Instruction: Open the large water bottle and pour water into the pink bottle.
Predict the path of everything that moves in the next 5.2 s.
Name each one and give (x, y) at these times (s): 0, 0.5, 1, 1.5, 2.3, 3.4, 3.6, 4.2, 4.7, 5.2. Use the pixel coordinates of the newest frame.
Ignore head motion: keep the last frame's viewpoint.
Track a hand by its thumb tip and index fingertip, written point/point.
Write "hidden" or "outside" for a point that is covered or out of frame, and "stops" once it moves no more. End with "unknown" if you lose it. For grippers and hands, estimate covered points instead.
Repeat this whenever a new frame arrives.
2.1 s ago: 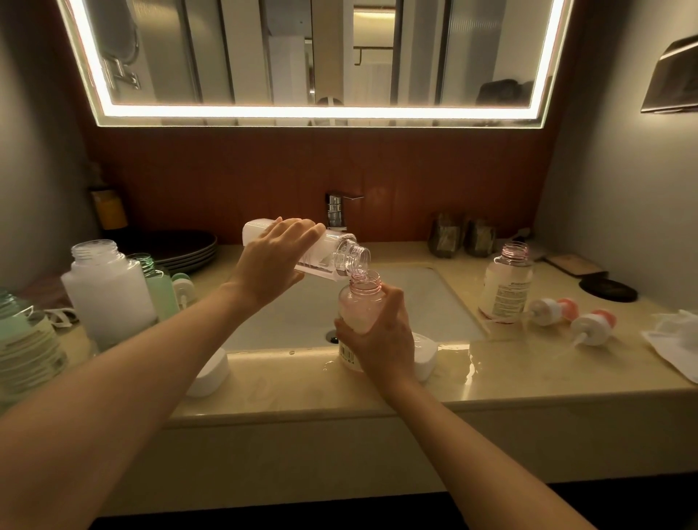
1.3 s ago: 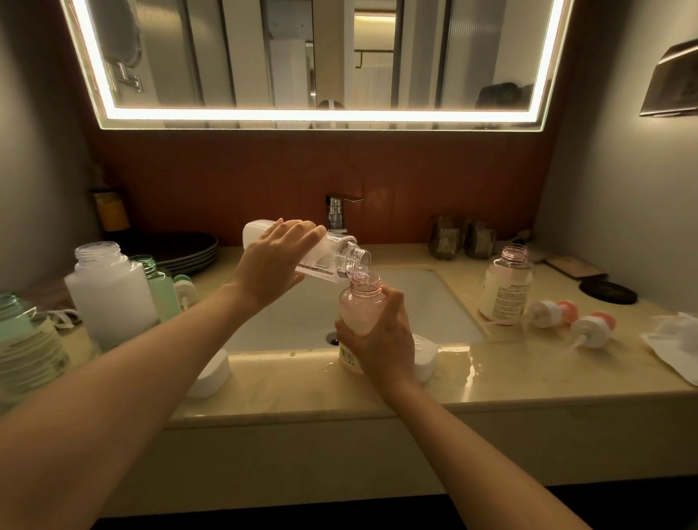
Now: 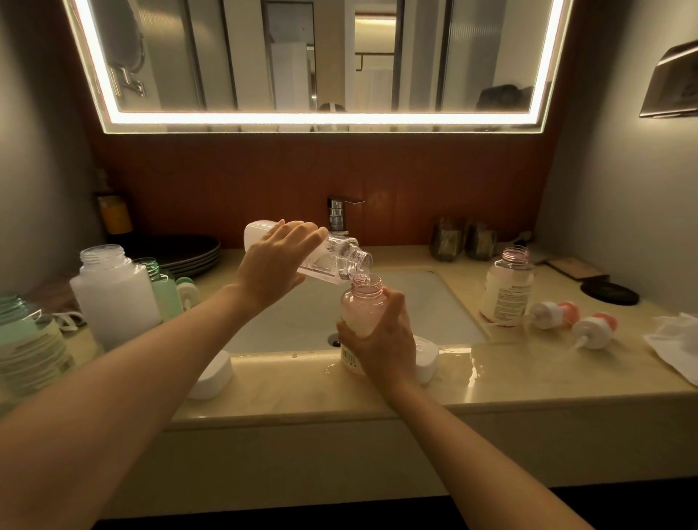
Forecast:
large clear water bottle: (308, 250) (307, 250) (307, 250) (308, 249) (307, 248) (415, 237) (449, 247) (434, 255) (413, 264) (351, 251)
pink bottle: (363, 325) (364, 325) (364, 324) (364, 325) (363, 325) (540, 313) (556, 320) (572, 314) stops
pink bottle: (507, 287) (507, 287) (507, 287) (507, 287) (507, 287) (507, 287) (507, 287) (507, 287) (504, 283) (409, 268)
left hand: (301, 280)/(320, 233) (300, 280)/(320, 233) (301, 279)/(320, 233) (300, 278)/(320, 233) (300, 279)/(320, 234) (434, 254)/(402, 213) (469, 265)/(437, 223) (452, 268)/(422, 230) (427, 276)/(403, 242) (366, 269)/(343, 230)
right hand: (335, 323)/(380, 290) (334, 323)/(381, 292) (335, 323)/(379, 290) (335, 323)/(380, 289) (334, 323)/(380, 290) (514, 301)/(567, 278) (530, 310)/(583, 283) (489, 268)/(544, 239) (478, 272)/(528, 260) (386, 256)/(432, 235)

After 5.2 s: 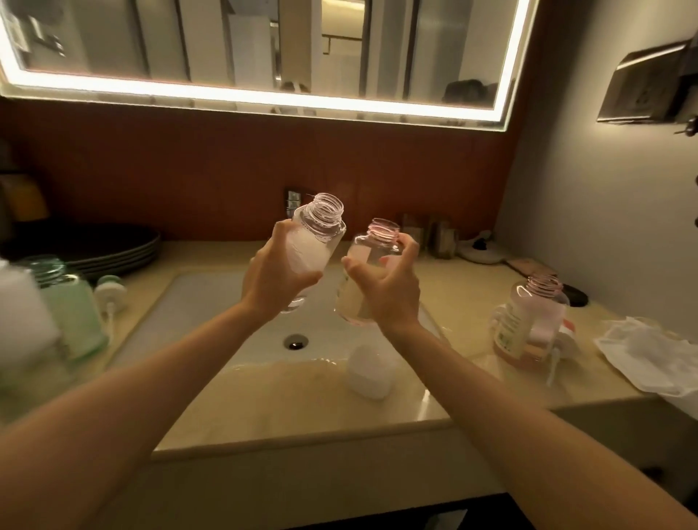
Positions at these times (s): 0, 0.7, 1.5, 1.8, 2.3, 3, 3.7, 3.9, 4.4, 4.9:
large clear water bottle: (305, 251) (245, 272) (235, 261) (235, 257) (234, 254) stops
pink bottle: (369, 272) (306, 330) stops
left hand: (322, 271)/(296, 227) (247, 297)/(239, 244) (235, 290)/(247, 236) (233, 286)/(248, 235) (230, 280)/(250, 234) stops
right hand: (344, 258)/(394, 236) (277, 327)/(325, 290) stops

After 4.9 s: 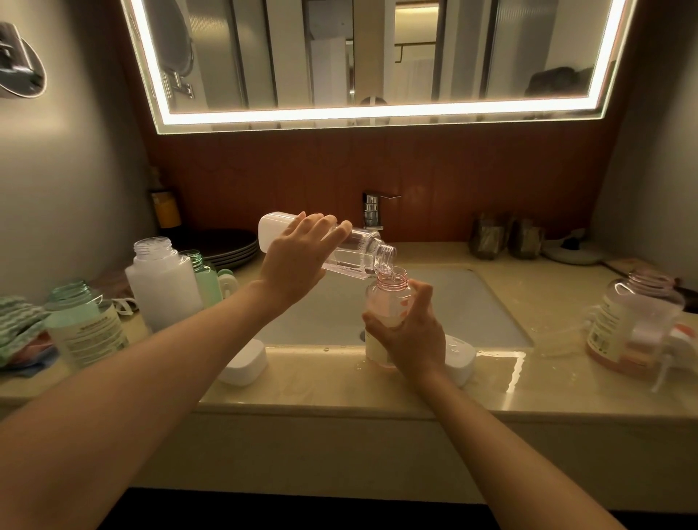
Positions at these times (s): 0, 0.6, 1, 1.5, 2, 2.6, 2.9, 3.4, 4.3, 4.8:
large clear water bottle: (325, 244) (325, 244) (325, 243) (326, 243) (327, 242) (327, 241) (327, 240) (327, 237) (328, 229) (330, 222)
left hand: (320, 270)/(342, 228) (317, 269)/(341, 227) (316, 267)/(341, 227) (318, 269)/(342, 227) (317, 269)/(343, 225) (315, 265)/(343, 225) (315, 264)/(343, 225) (312, 259)/(341, 224) (314, 253)/(347, 219) (316, 247)/(353, 214)

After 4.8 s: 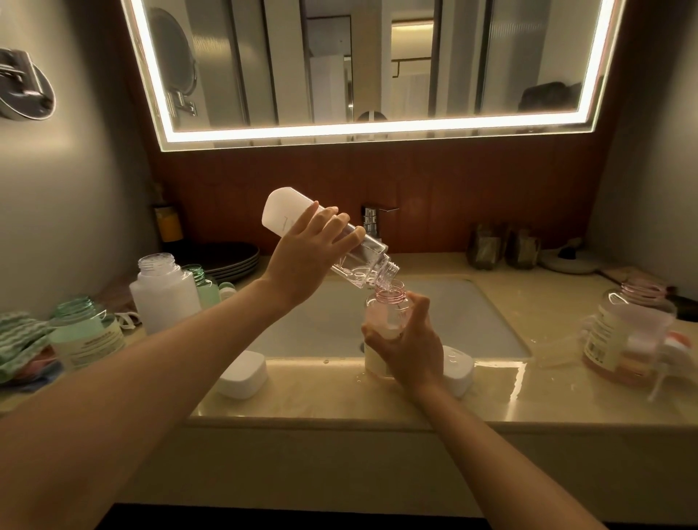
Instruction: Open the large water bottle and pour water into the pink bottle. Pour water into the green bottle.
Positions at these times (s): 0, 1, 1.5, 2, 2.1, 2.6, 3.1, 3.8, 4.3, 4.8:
large clear water bottle: (328, 237) (329, 232) (352, 224) (489, 258) (509, 265) (544, 275) (552, 272) (547, 278) stops
pink bottle: (387, 330) (387, 331) (432, 272) (578, 329) (588, 335) (585, 329) (582, 322) stops
left hand: (315, 261)/(351, 229) (323, 261)/(354, 227) (356, 252)/(344, 210) (512, 263)/(478, 235) (532, 270)/(498, 243) (568, 279)/(536, 256) (571, 278)/(530, 251) (487, 262)/(462, 240) (319, 283)/(310, 268) (107, 335)/(87, 329)
right hand: (360, 326)/(406, 294) (359, 325)/(405, 292) (414, 261)/(456, 238) (545, 314)/(602, 286) (554, 322)/(611, 292) (553, 317)/(604, 293) (551, 312)/(607, 279) (550, 287)/(588, 259) (354, 288)/(376, 261) (163, 329)/(215, 272)

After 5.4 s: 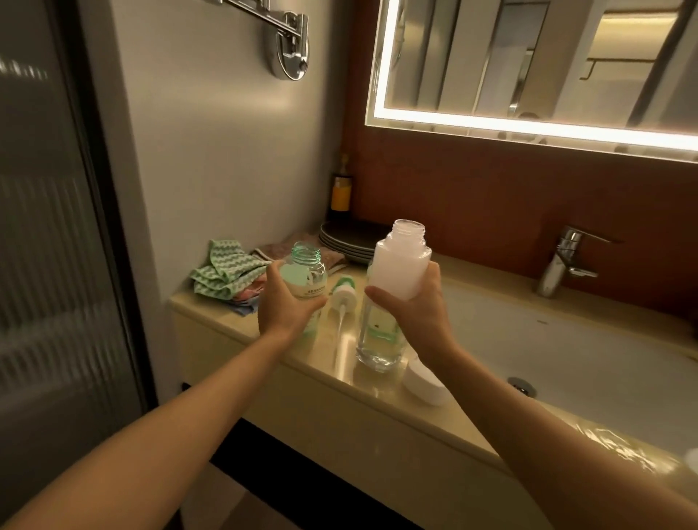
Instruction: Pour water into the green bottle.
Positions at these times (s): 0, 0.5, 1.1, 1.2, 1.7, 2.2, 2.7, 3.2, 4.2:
large frosted-top water bottle: (393, 296) (541, 288) outside outside outside outside outside outside outside
green bottle: (302, 287) (437, 274) (563, 382) stops
left hand: (329, 297)/(289, 260) (470, 286)/(423, 221) (603, 396)/(544, 329) (602, 395)/(546, 331) (603, 390)/(551, 336) (599, 388)/(541, 327) (600, 390)/(549, 336) stops
right hand: (369, 288)/(409, 256) (504, 274)/(559, 245) (662, 387)/outside (658, 381)/outside (646, 374)/(684, 311) (651, 380)/(685, 315) (663, 375)/(685, 305) (664, 372)/(680, 302) (667, 371)/(679, 297)

